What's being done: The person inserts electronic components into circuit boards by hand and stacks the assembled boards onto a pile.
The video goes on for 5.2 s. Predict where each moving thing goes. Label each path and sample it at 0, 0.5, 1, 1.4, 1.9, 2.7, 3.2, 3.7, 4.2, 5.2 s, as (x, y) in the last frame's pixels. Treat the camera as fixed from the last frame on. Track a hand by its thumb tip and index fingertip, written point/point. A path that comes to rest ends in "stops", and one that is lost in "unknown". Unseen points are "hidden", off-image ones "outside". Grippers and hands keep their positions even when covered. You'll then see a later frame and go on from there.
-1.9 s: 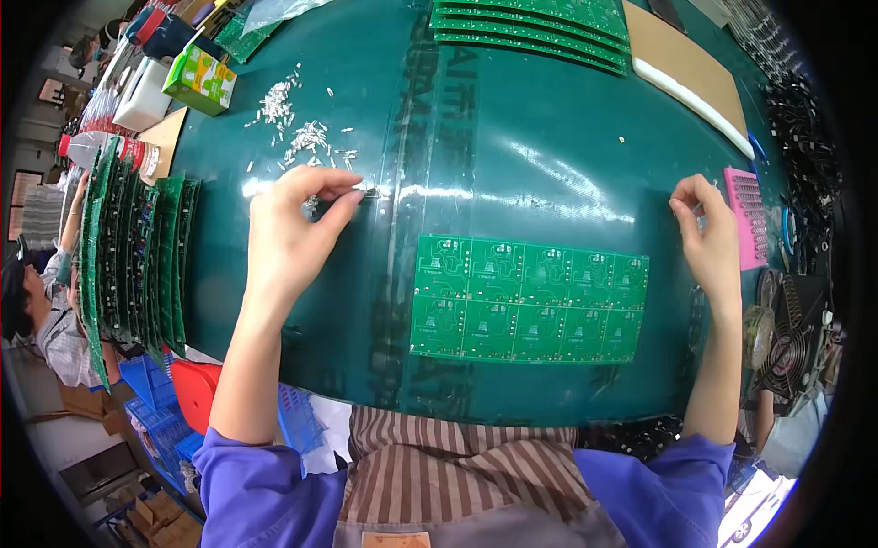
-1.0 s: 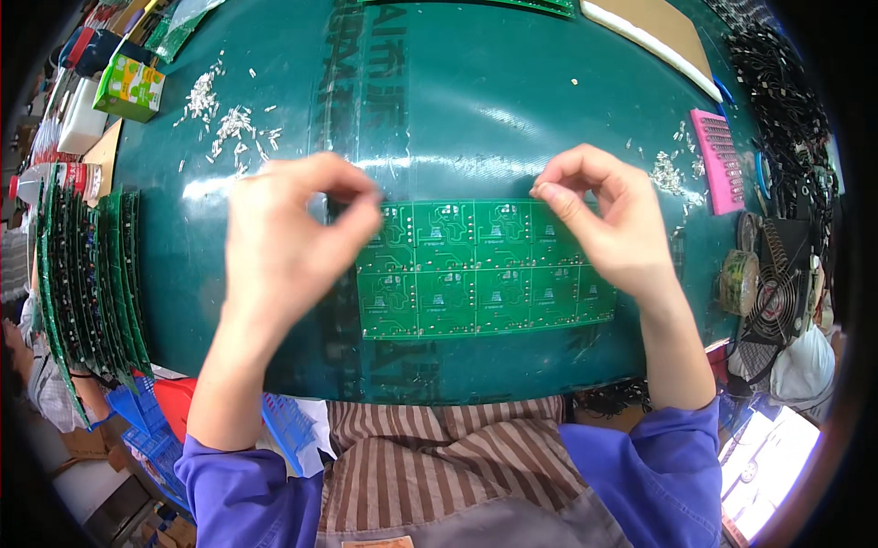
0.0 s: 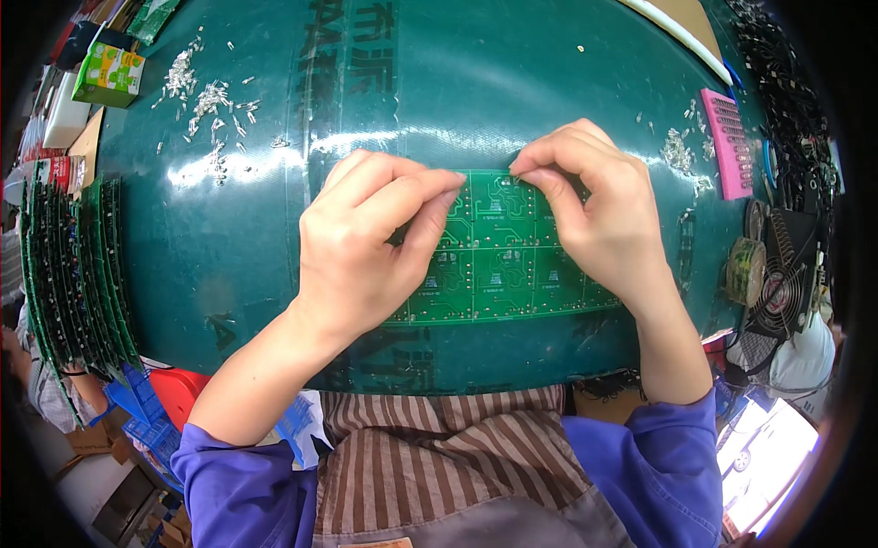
left hand: (435, 192)/(451, 177) (425, 188)/(444, 173) (426, 180)/(438, 164) (429, 175)/(437, 160) (426, 174)/(424, 157) (422, 171)/(410, 167) (429, 163)/(409, 164) (426, 163)/(406, 164) (422, 169)/(413, 163) (403, 179)/(417, 162)
right hand: (535, 169)/(528, 169) (537, 180)/(530, 172) (656, 129)/(662, 116) (648, 126)/(652, 121) (609, 170)/(607, 162) (602, 172)/(602, 167) (602, 169)/(601, 163) (599, 175)/(598, 171) (591, 177)/(591, 172) (568, 176)/(568, 168)

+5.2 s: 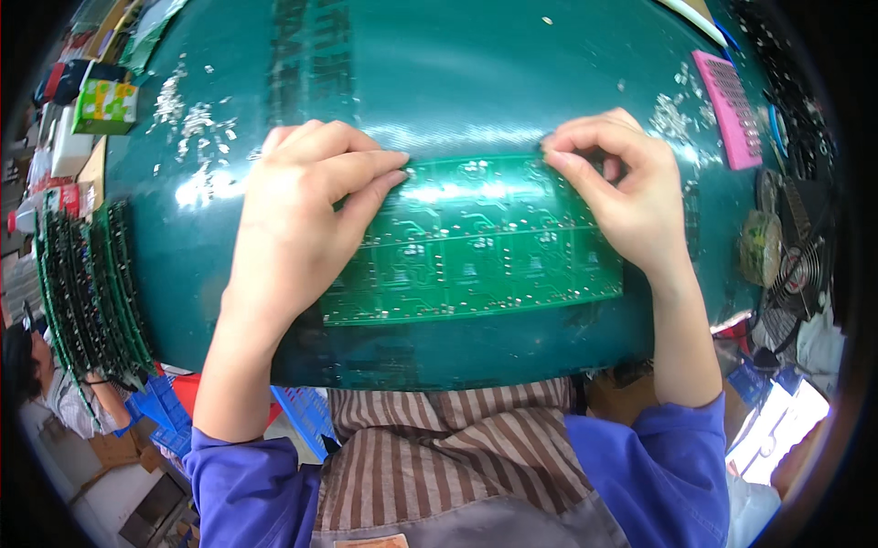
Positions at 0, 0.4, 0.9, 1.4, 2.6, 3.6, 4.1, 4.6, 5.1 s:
left hand: (380, 177)/(391, 159) (235, 173)/(227, 164) (254, 155)/(247, 147) (215, 158)/(213, 146) (347, 176)/(341, 168) (336, 185)/(331, 179) stops
right hand: (554, 158)/(553, 150) (568, 162)/(566, 157) (564, 160)/(563, 155) (562, 166)/(564, 160) (656, 136)/(655, 129) (614, 158)/(609, 153) stops

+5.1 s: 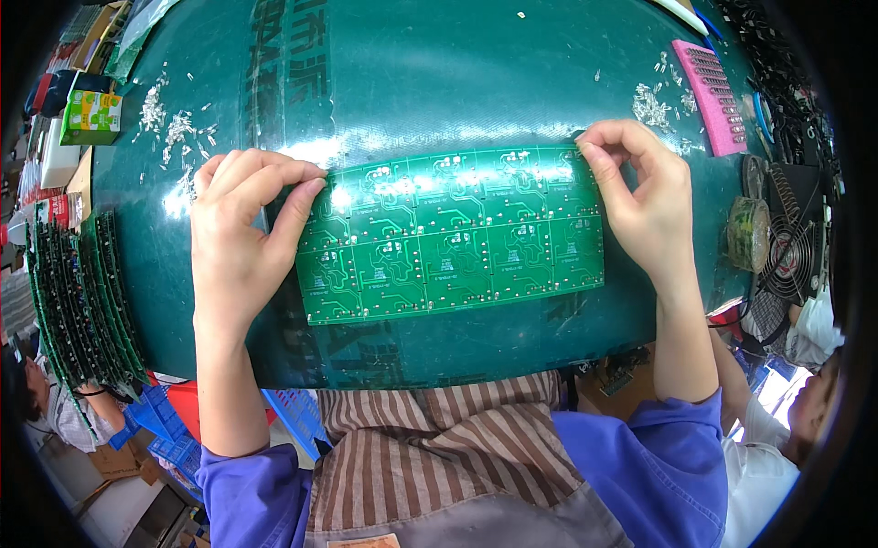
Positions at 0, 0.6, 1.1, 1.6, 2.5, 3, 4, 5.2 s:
left hand: (311, 185)/(307, 177) (309, 185)/(304, 176) (304, 183)/(303, 174) (307, 183)/(308, 174) (318, 181)/(316, 178) (315, 186)/(312, 175) (212, 197)/(203, 193) (384, 244)/(379, 240)
right hand: (587, 146)/(589, 144) (587, 146)/(590, 143) (589, 150)/(587, 144) (611, 83)/(606, 65) (505, 222)/(504, 217) (489, 225)/(489, 221) (613, 147)/(617, 135) (644, 132)/(649, 122)

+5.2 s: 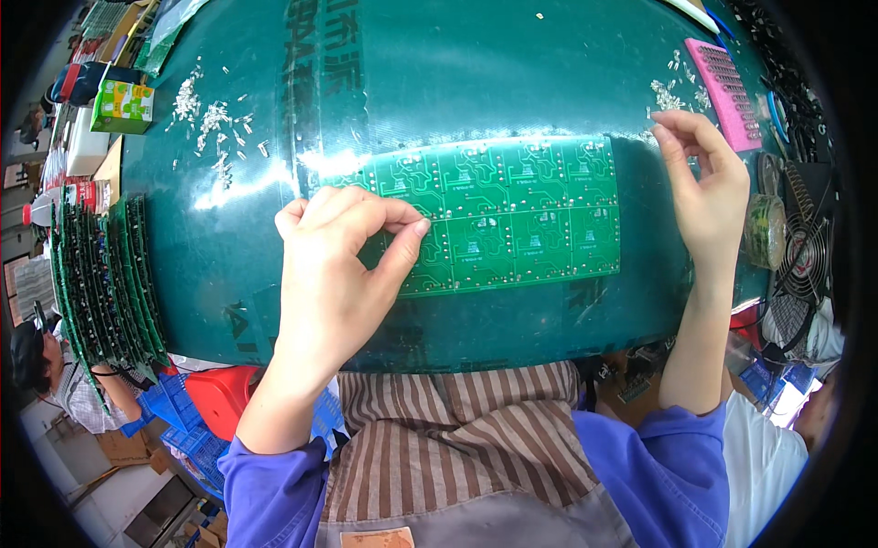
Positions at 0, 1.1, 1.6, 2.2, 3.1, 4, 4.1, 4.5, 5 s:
left hand: (413, 230)/(408, 225) (417, 230)/(415, 228) (413, 229)/(419, 227) (414, 232)/(418, 230) (422, 231)/(426, 227) (409, 231)/(415, 228) stops
right hand: (659, 127)/(663, 117) (573, 211)/(571, 203) (573, 208)/(569, 200) (573, 211)/(571, 205) (657, 137)/(658, 127) (616, 206)/(618, 200) (609, 211)/(611, 204) (621, 207)/(623, 200) (618, 205)/(621, 197)

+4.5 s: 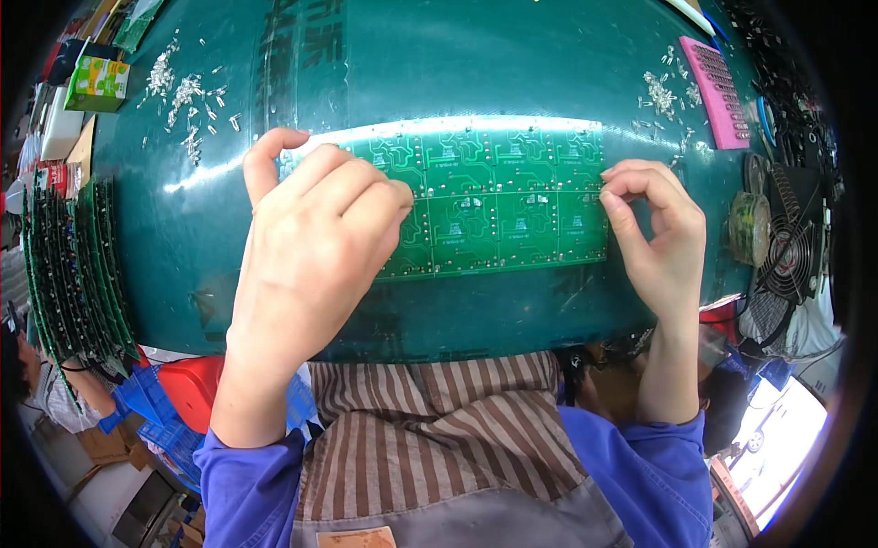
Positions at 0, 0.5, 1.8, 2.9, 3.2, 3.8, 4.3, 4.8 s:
left hand: (387, 210)/(393, 206) (386, 211)/(389, 207) (384, 211)/(393, 205) (244, 116)/(241, 103) (253, 151)/(253, 129) (341, 208)/(335, 200) stops
right hand: (608, 194)/(611, 187) (605, 192)/(609, 184) (604, 195)/(608, 192) (453, 205)/(449, 195) (451, 199)/(451, 195) (441, 209)/(436, 196) (436, 218)/(437, 195) (508, 207)/(507, 182)

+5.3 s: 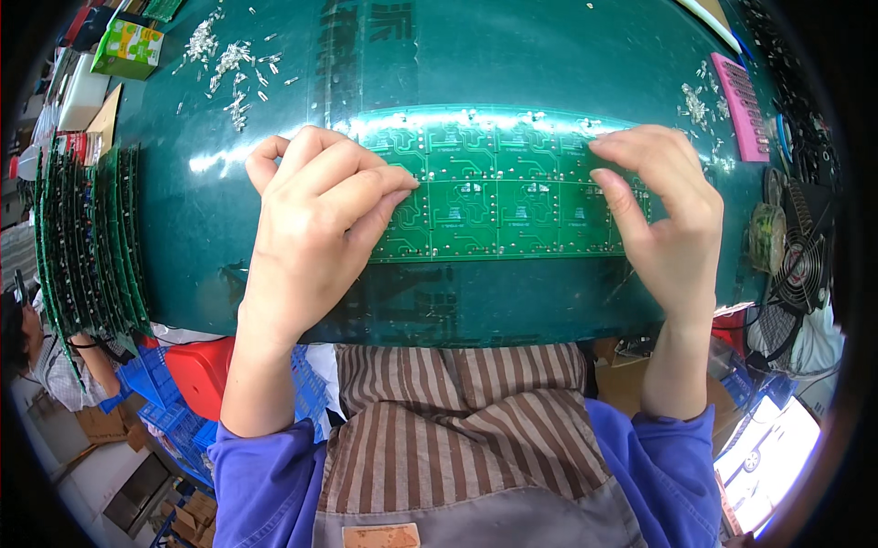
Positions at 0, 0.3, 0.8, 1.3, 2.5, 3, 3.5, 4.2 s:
green circuit board panel: (497, 181) (497, 181) (500, 143) outside outside outside outside hidden
green circuit board panel: hidden hidden hidden (39, 248) (47, 238) (52, 240) (195, 92) (482, 209)
left hand: (385, 195)/(395, 184) (384, 198)/(398, 187) (336, 209)/(340, 172) (37, 300)/(21, 279) (61, 284)/(53, 277) (61, 279)/(41, 260) (173, 305)/(53, 155) (321, 143)/(303, 97)
right hand: (603, 175)/(606, 151) (572, 235)/(581, 87) (576, 209)/(542, 59) unknown

